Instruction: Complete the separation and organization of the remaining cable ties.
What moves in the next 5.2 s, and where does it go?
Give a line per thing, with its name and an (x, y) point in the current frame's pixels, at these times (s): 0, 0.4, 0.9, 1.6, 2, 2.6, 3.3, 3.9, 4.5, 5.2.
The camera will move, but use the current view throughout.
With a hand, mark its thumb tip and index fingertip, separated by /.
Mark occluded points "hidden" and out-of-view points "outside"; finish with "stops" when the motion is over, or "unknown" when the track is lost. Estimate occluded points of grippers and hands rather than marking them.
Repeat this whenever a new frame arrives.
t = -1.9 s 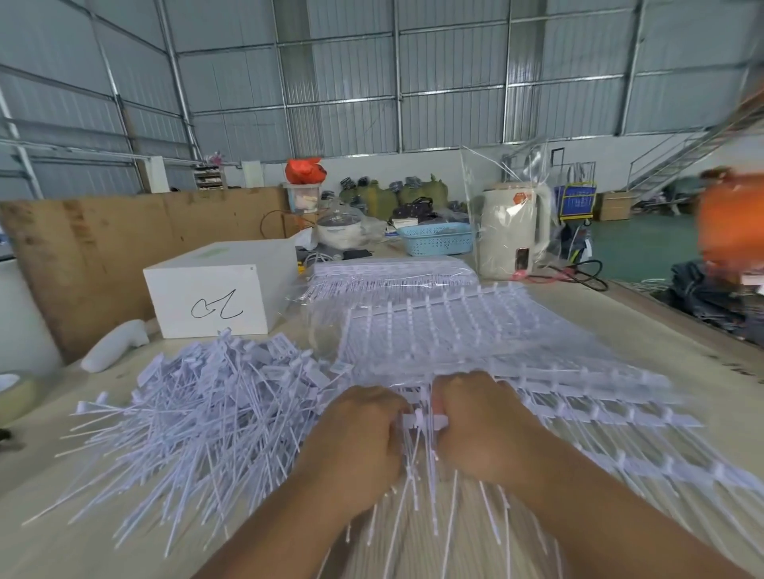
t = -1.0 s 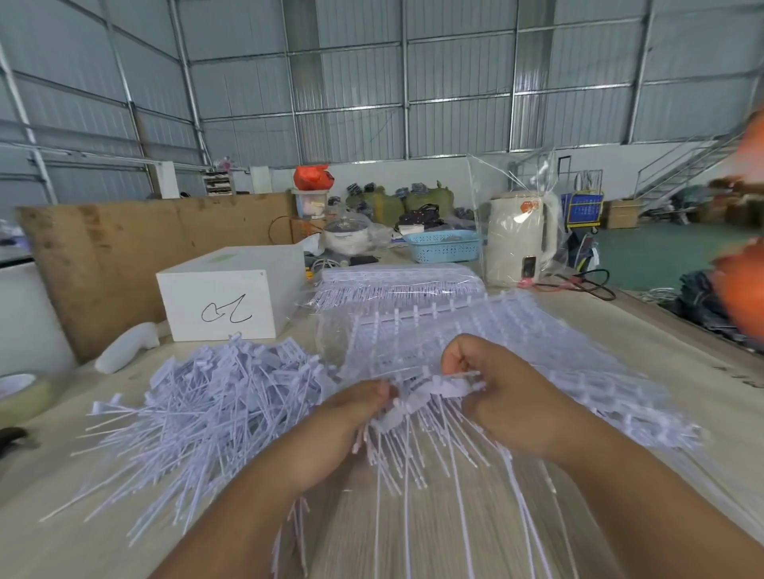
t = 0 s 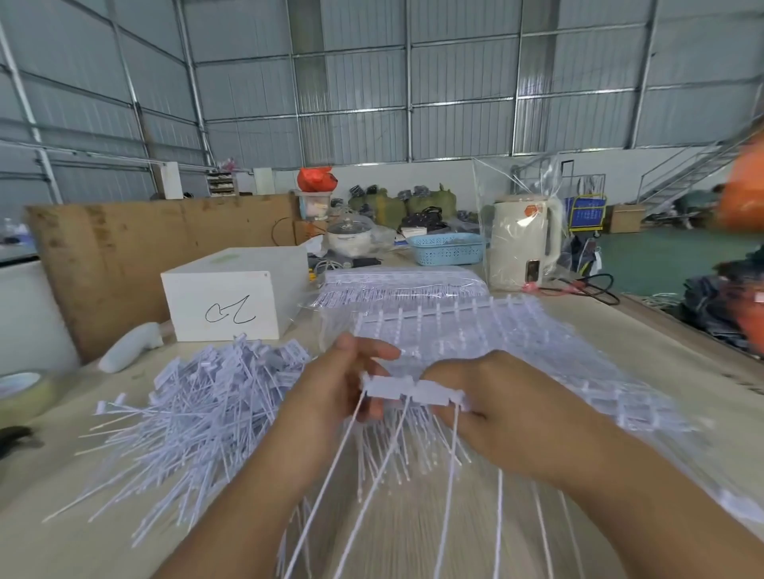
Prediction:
strip of white cable ties: (436, 394) (454, 407) (436, 393) (446, 423) (462, 445) (445, 439) (442, 431) (447, 444) (435, 399) (439, 426)
bunch of loose white cable ties: hidden hidden hidden (382, 422) (382, 439) (356, 421) (368, 431) (382, 438) (382, 411) (367, 426)
left hand: (372, 337)/(398, 362) (427, 402)/(416, 396) (391, 353)/(407, 362) (417, 411)/(428, 394) (413, 440)/(419, 437) (408, 403)/(362, 421) (402, 377)/(396, 407) (429, 422)/(423, 436) (401, 355)/(409, 382) (407, 396)/(423, 404)
right hand: (441, 400)/(432, 411) (451, 441)/(437, 443) (401, 372)/(444, 404) (399, 397)/(403, 424) (416, 427)/(418, 440) (399, 424)/(414, 446) (405, 417)/(400, 402) (413, 460)/(396, 433) (400, 382)/(422, 412) (410, 438)/(396, 387)

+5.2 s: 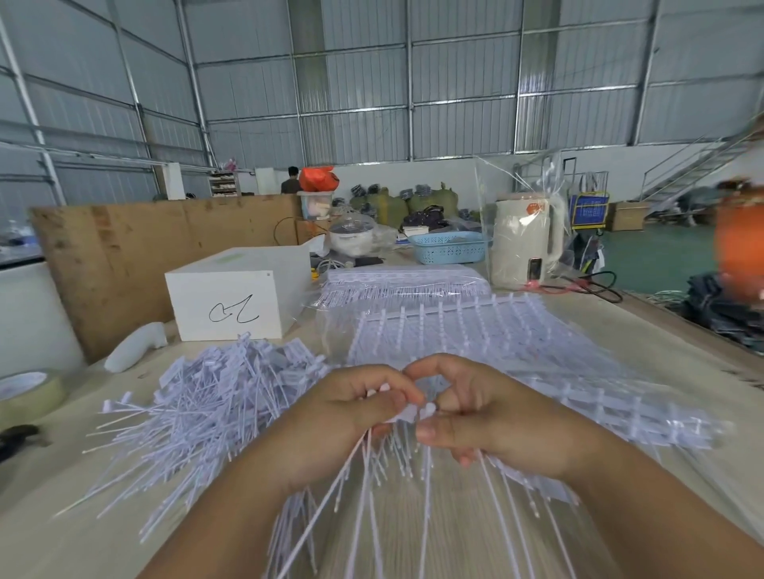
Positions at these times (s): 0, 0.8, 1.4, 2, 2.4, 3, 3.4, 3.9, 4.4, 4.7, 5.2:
strip of white cable ties: (442, 424) (435, 394) (450, 384) (433, 443) (433, 450) (418, 391) (462, 338) (416, 434) (424, 417) (438, 435) (424, 423)
bunch of loose white cable ties: (370, 424) (378, 403) (355, 384) (365, 446) (369, 457) (315, 405) (352, 386) (337, 426) (347, 422) (364, 450) (342, 429)
left hand: (410, 394)/(425, 402) (408, 364)/(422, 378) (331, 327)/(354, 334) (412, 433)/(435, 432) (432, 457)/(431, 456) (360, 390)/(362, 388) (363, 337)/(372, 348) (380, 422)/(395, 419) (396, 443)/(405, 418) (412, 470)/(434, 444) (399, 422)/(401, 425)
right hand: (413, 435)/(399, 385) (414, 401)/(450, 421) (408, 363)/(446, 389) (395, 454)/(382, 392) (402, 465)/(385, 414) (415, 407)/(428, 424) (441, 328)/(457, 364) (410, 455)/(421, 459) (411, 437)/(437, 446) (402, 461)/(423, 434) (391, 438)/(389, 362)

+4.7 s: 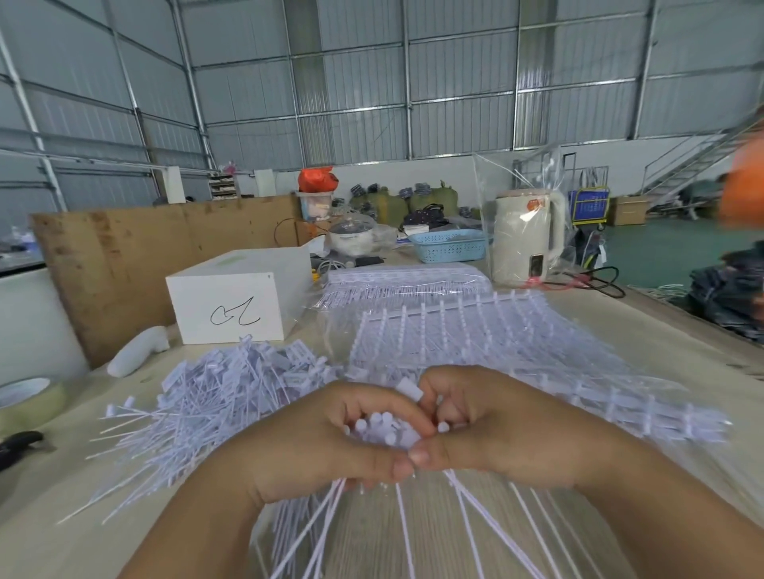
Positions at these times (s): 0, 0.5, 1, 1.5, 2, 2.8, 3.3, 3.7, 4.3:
strip of white cable ties: (442, 436) (428, 423) (421, 397) (428, 375) (431, 359) (432, 409) (424, 366) (469, 335) (421, 411)
bunch of loose white cable ties: (368, 451) (345, 431) (345, 410) (365, 393) (340, 396) (357, 420) (350, 390) (365, 387) (362, 418)
left hand: (417, 472)/(438, 445) (402, 423)/(405, 425) (390, 386)/(392, 394) (381, 354)/(379, 351) (367, 364)/(363, 355) (412, 400)/(418, 396) (376, 352)/(384, 355) (380, 340)/(390, 346) (396, 420)/(424, 401)
right hand: (406, 462)/(426, 435) (394, 439)/(392, 362) (394, 398)/(401, 401) (408, 358)/(441, 396) (410, 353)/(442, 397) (391, 394)/(426, 442) (420, 363)/(437, 399) (454, 324)/(463, 364) (406, 418)/(428, 392)

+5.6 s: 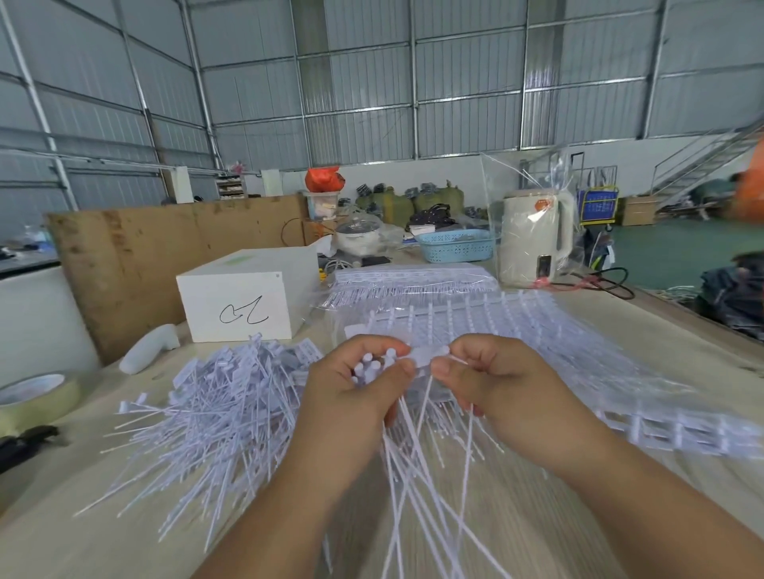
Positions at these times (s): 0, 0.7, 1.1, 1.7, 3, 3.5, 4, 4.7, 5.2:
strip of white cable ties: (436, 361) (493, 302) (430, 399) (434, 396) (460, 347) (466, 348) (376, 372) hidden hidden
bunch of loose white cable ties: (382, 392) (328, 369) (372, 413) (384, 418) (391, 391) (319, 376) (346, 410) (283, 364) (273, 395)
left hand: (409, 361)/(411, 356) (335, 341)/(335, 335) (422, 408)/(429, 393) (438, 426)/(437, 390) (441, 360)/(415, 372) (333, 339)/(327, 352) (389, 381)/(365, 390) (287, 356)/(280, 339) (286, 379)/(257, 329)
right hand: (428, 358)/(456, 394) (488, 302)/(479, 306) (429, 399)/(416, 370) (420, 409)/(439, 396) (441, 344)/(439, 337) (456, 353)/(445, 336) (373, 394)/(374, 359) (439, 444)/(427, 431) (430, 435)/(430, 429)

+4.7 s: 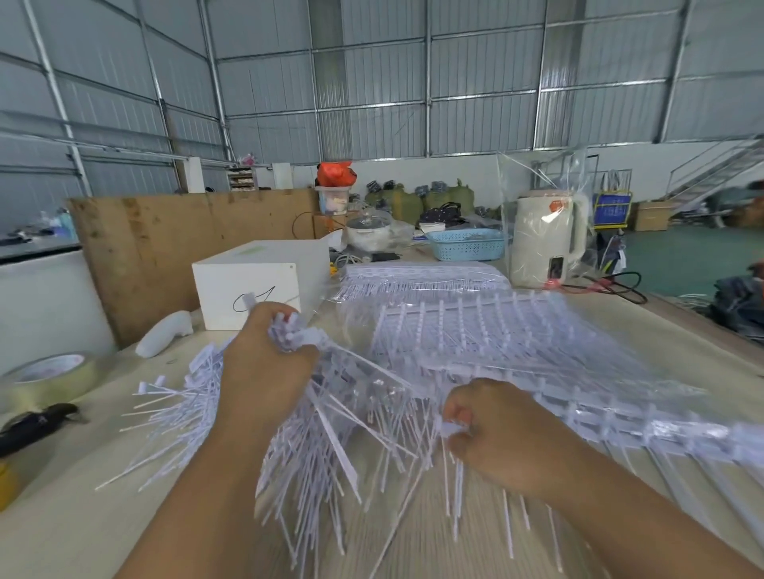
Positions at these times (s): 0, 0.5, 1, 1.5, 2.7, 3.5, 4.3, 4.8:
bunch of loose white cable ties: (301, 352) (289, 383) hidden hidden hidden hidden hidden hidden
single white cable tie: (449, 430) (441, 423) (506, 329) (478, 322) hidden hidden hidden hidden
strip of white cable ties: hidden hidden hidden hidden (464, 392) (458, 396) (460, 372) (477, 380)
long strip of white cable ties: hidden hidden hidden hidden hidden (529, 412) (517, 441) (459, 489)
left hand: (304, 345)/(299, 328) (302, 368)/(274, 318) (329, 353)/(308, 314) (338, 355)/(313, 330) (332, 371)/(313, 377) (412, 392)/(414, 390) (434, 381)/(418, 399) (387, 368)/(395, 376)
right hand: (451, 437)/(439, 424) (443, 427)/(443, 423) (498, 331)/(499, 333) (480, 327)/(470, 320) (485, 405)/(478, 409) (489, 397)/(471, 373) (462, 381)/(495, 383) (484, 390)/(514, 400)

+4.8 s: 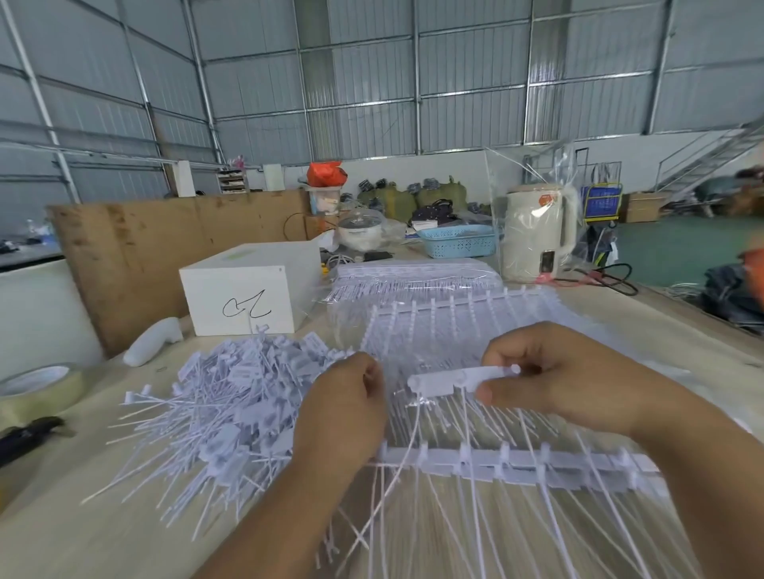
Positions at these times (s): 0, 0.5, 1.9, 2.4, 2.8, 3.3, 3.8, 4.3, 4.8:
strip of white cable ties: (463, 380) (466, 344) (419, 372) (426, 382) (455, 386) (436, 378) (438, 376) (443, 358) (437, 384)
left hand: (375, 369)/(383, 377) (405, 338)/(426, 356) (354, 357)/(363, 355) (429, 356)/(435, 357) (305, 354)/(321, 348) (440, 374)/(448, 370) (417, 350)/(407, 402) (355, 372)/(355, 373) (428, 364)/(439, 366)
right hand: (470, 389)/(500, 398) (467, 354)/(488, 369) (414, 353)/(441, 381) (418, 356)/(426, 384) (437, 394)/(412, 344) (425, 384)/(398, 297) (413, 381)/(452, 395) (435, 358)/(417, 327) (422, 392)/(404, 316)

